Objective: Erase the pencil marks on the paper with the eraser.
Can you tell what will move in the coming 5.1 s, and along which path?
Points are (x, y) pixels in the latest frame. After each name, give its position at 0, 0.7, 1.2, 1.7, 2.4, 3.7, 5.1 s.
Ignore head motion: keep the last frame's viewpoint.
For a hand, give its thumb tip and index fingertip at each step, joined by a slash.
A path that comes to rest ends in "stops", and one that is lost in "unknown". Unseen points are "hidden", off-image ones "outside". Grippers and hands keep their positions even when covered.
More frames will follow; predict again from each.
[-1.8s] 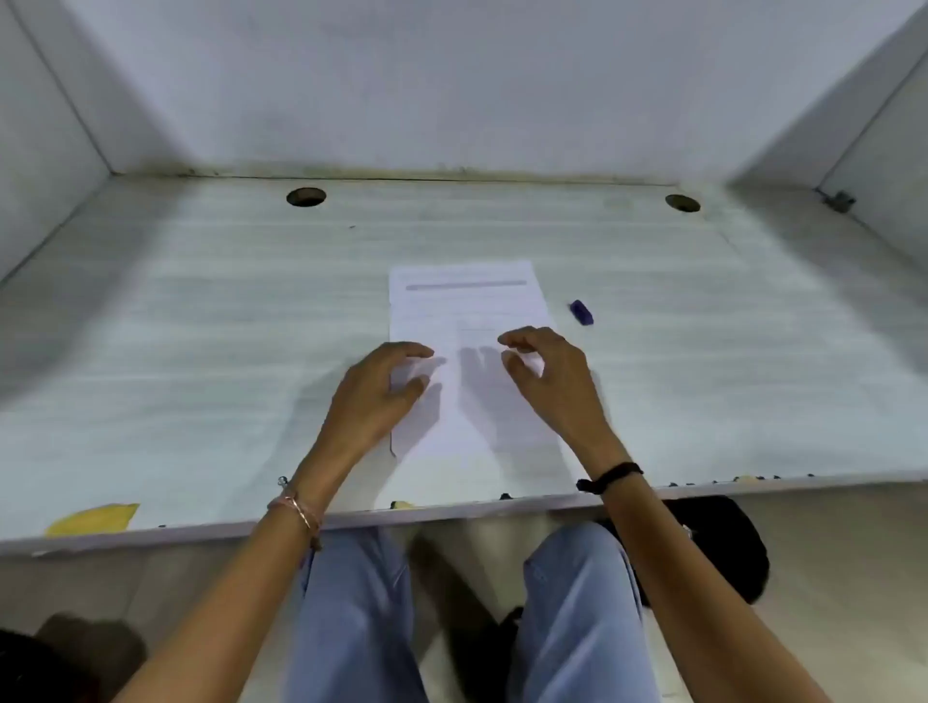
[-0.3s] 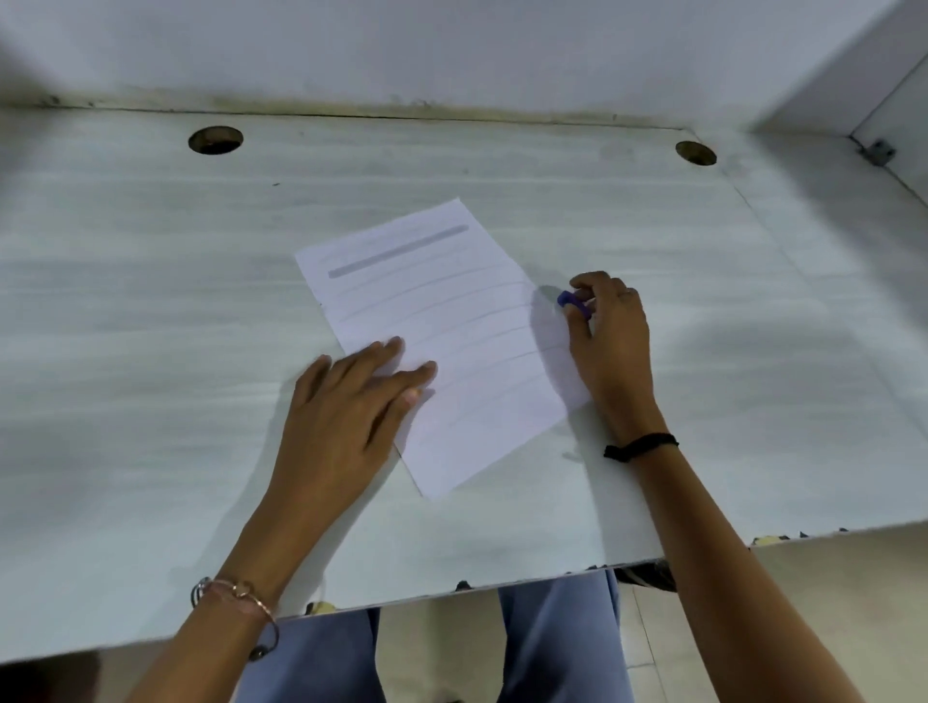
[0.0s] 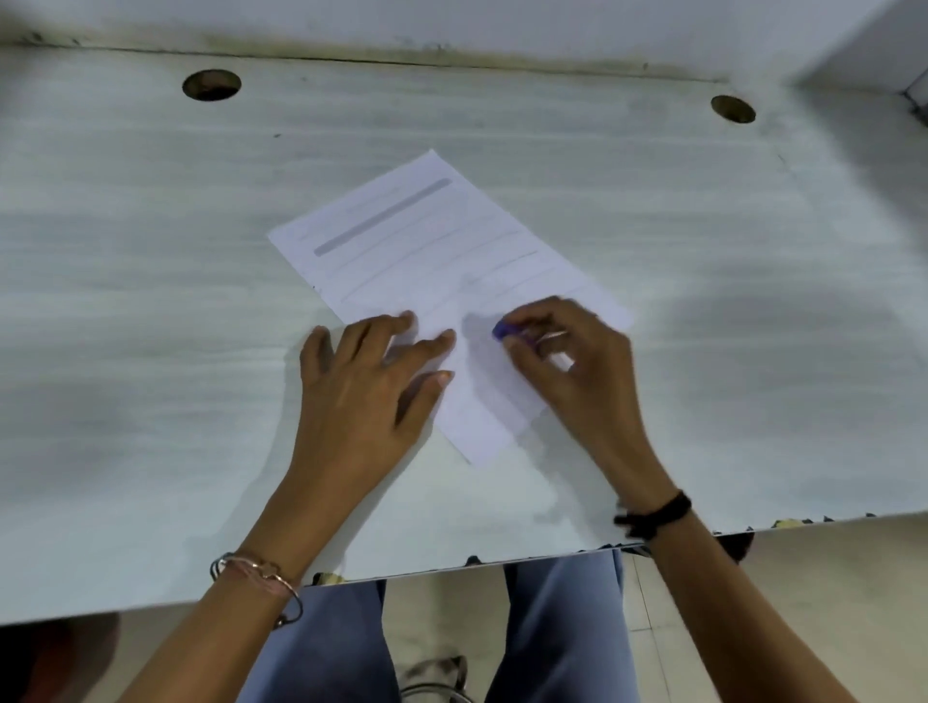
white paper sheet with pencil lines: (450, 294) (443, 302) (445, 300) (448, 301) (454, 300) (444, 316) (443, 316)
small purple eraser: (510, 332) (474, 424) (500, 393) (537, 365) (531, 369) (558, 365) (615, 332)
left hand: (436, 371)/(439, 338) (447, 380)/(446, 329) (448, 380)/(449, 331) (446, 381)/(448, 331) (443, 381)/(449, 333) (473, 342)/(512, 311) (471, 341)/(512, 312)
right hand: (517, 338)/(513, 325) (477, 420)/(475, 416) (500, 390)/(498, 383) (535, 366)/(530, 362) (531, 375)/(527, 367) (554, 370)/(549, 360) (610, 334)/(604, 326)

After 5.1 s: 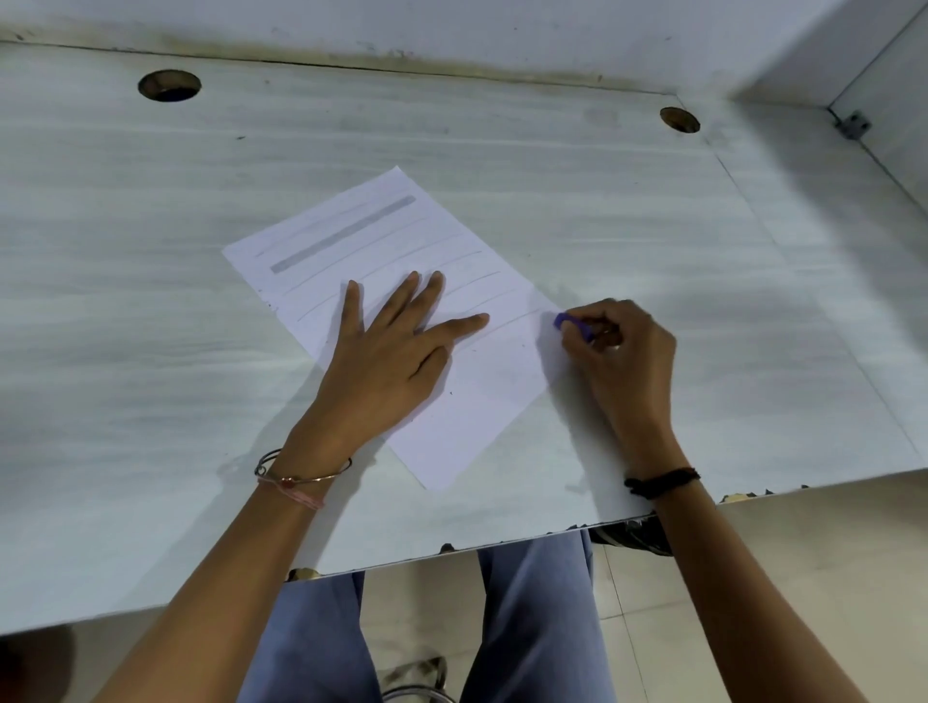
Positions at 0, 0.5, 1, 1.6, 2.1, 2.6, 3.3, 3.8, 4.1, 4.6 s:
small purple eraser: (574, 326) (549, 332) (467, 400) (520, 351) (409, 406) (432, 383) (403, 419) (434, 387) (423, 398) (461, 361)
left hand: (439, 338)/(479, 310) (438, 338)/(477, 308) (440, 336)/(477, 306) (401, 353)/(403, 302) (396, 351)/(400, 292) stops
right hand: (571, 329)/(565, 322) (546, 337)/(542, 330) (464, 404)/(462, 397) (516, 354)/(511, 349) (401, 411)/(397, 405) (425, 386)/(422, 379) (403, 422)/(397, 415) (426, 390)/(425, 385) (420, 400)/(418, 395) (457, 365)/(452, 357)

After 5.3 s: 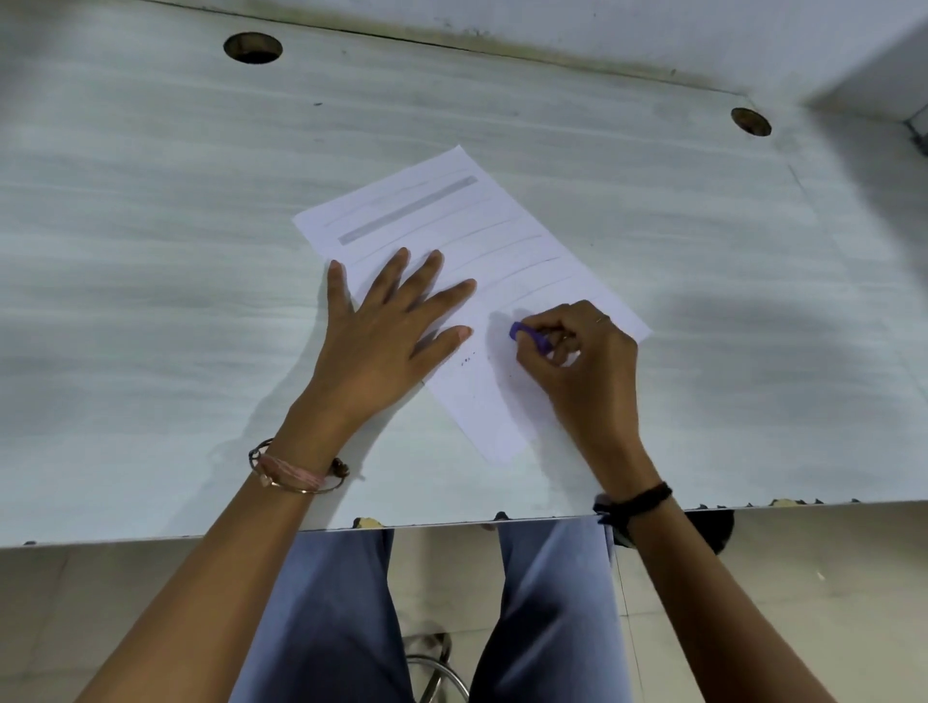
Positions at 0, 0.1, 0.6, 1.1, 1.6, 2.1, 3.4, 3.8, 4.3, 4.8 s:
white paper sheet with pencil lines: (473, 293) (471, 296) (472, 295) (465, 315) (455, 327) stops
small purple eraser: (529, 336) (488, 371) (522, 344) (546, 348) (535, 365) (557, 347) (576, 336) (578, 339) (600, 332) (599, 330)
left hand: (465, 327)/(470, 272) (464, 329)/(468, 274) (464, 329)/(469, 275) (490, 303)/(478, 301) (519, 320)/(535, 288) (517, 318)/(536, 286) (515, 318)/(542, 293) (515, 318)/(542, 293) (506, 317)/(551, 293) (528, 322)/(563, 291)
right hand: (525, 338)/(524, 334) (484, 372)/(484, 364) (518, 350)/(515, 341) (540, 349)/(541, 345) (526, 370)/(525, 363) (549, 350)/(549, 347) (572, 338)/(574, 336) (571, 339)/(572, 338) (597, 336)/(594, 336) (594, 334)/(590, 329)

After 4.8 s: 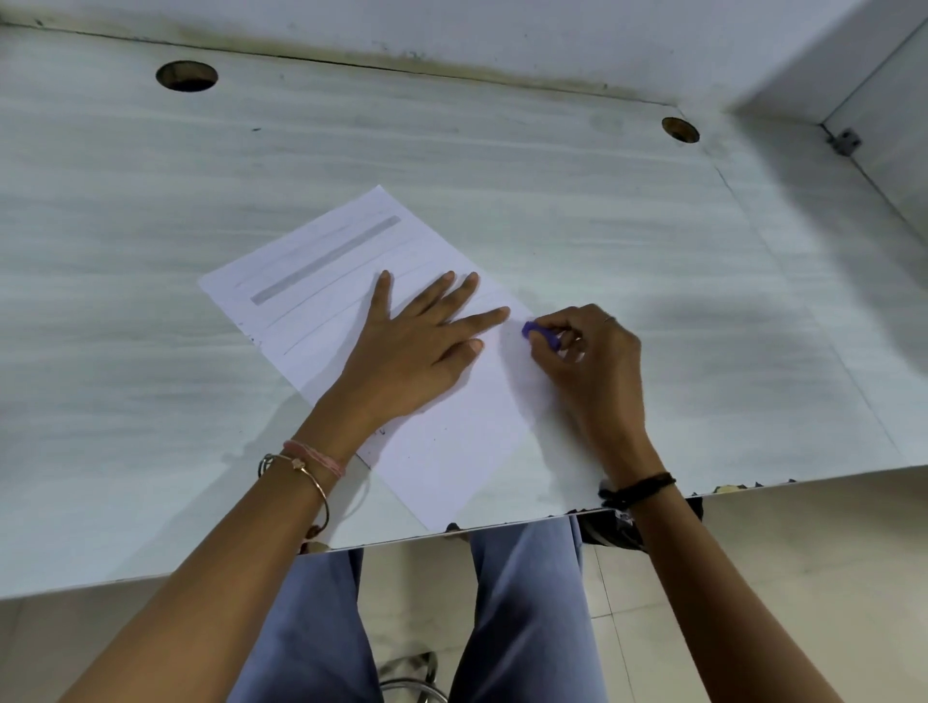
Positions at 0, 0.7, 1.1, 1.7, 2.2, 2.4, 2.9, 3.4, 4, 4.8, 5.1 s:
small purple eraser: (541, 335) (550, 330) (550, 333) (552, 330) (521, 362) (557, 345) (480, 343) (485, 339) (409, 407) stops
left hand: (472, 331)/(505, 299) (470, 331)/(498, 294) (471, 330)/(498, 294) (476, 332)/(499, 294) (475, 335)/(500, 297) (476, 333)/(500, 296) (447, 300)/(474, 277) (390, 355)/(398, 305) stops
right hand: (537, 339)/(532, 334) (547, 333)/(542, 328) (545, 334)/(541, 331) (550, 334)/(547, 330) (521, 368)/(518, 361) (553, 350)/(550, 347) (478, 348)/(478, 342) (483, 347)/(478, 335) (406, 414)/(399, 400) stops

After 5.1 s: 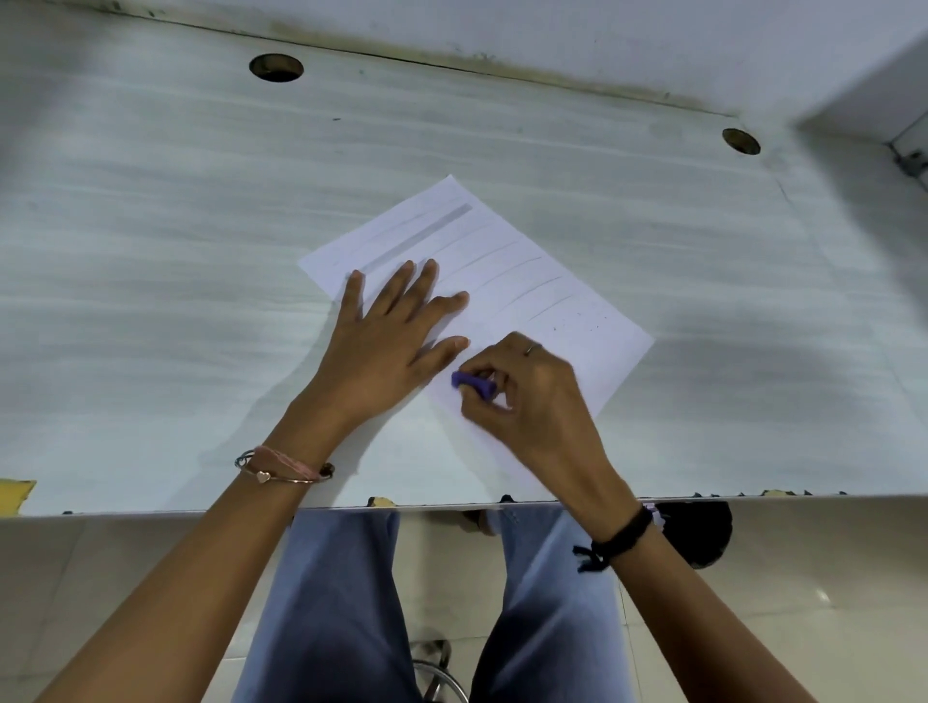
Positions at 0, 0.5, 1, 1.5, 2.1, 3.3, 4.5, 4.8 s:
white paper sheet with pencil lines: (478, 316) (479, 316) (479, 316) (478, 316) (478, 318) (479, 335) stops
small purple eraser: (473, 384) (462, 400) (495, 360) (469, 390) (463, 400) (515, 369) (552, 338) (521, 364)
left hand: (460, 337)/(461, 289) (462, 339)/(462, 289) (460, 339)/(462, 289) (461, 338)/(462, 290) (461, 338)/(462, 291) (490, 319)/(514, 285) stops
right hand: (470, 390)/(464, 381) (461, 405)/(455, 397) (490, 366)/(487, 358) (469, 396)/(461, 386) (461, 407)/(452, 398) (510, 376)/(507, 360) (548, 347)/(543, 335) (519, 371)/(514, 360)

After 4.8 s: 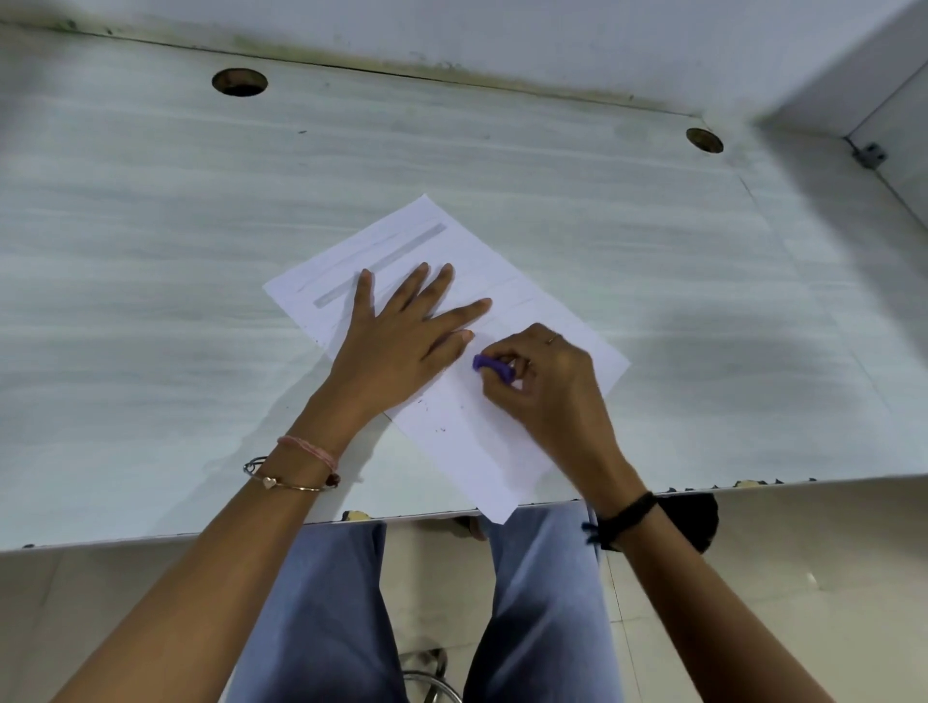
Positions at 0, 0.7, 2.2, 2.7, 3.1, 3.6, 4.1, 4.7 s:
white paper sheet with pencil lines: (451, 344) (451, 342) (434, 359) (433, 361) (433, 361) (434, 361) (433, 362) (475, 340)
small purple eraser: (493, 368) (551, 328) (567, 321) (546, 333) (538, 346) (577, 342) (519, 341) (487, 363)
left hand: (464, 328)/(485, 291) (462, 325)/(486, 293) (488, 313)/(530, 297) (489, 315)/(530, 296) (491, 316)/(530, 296) (490, 313)/(530, 298) (454, 303)/(499, 275) (432, 323)/(448, 291)
right hand: (492, 376)/(486, 364) (545, 335)/(542, 325) (563, 326)/(560, 320) (542, 340)/(540, 332) (536, 355)/(533, 345) (571, 349)/(569, 340) (514, 347)/(514, 340) (485, 369)/(479, 357)

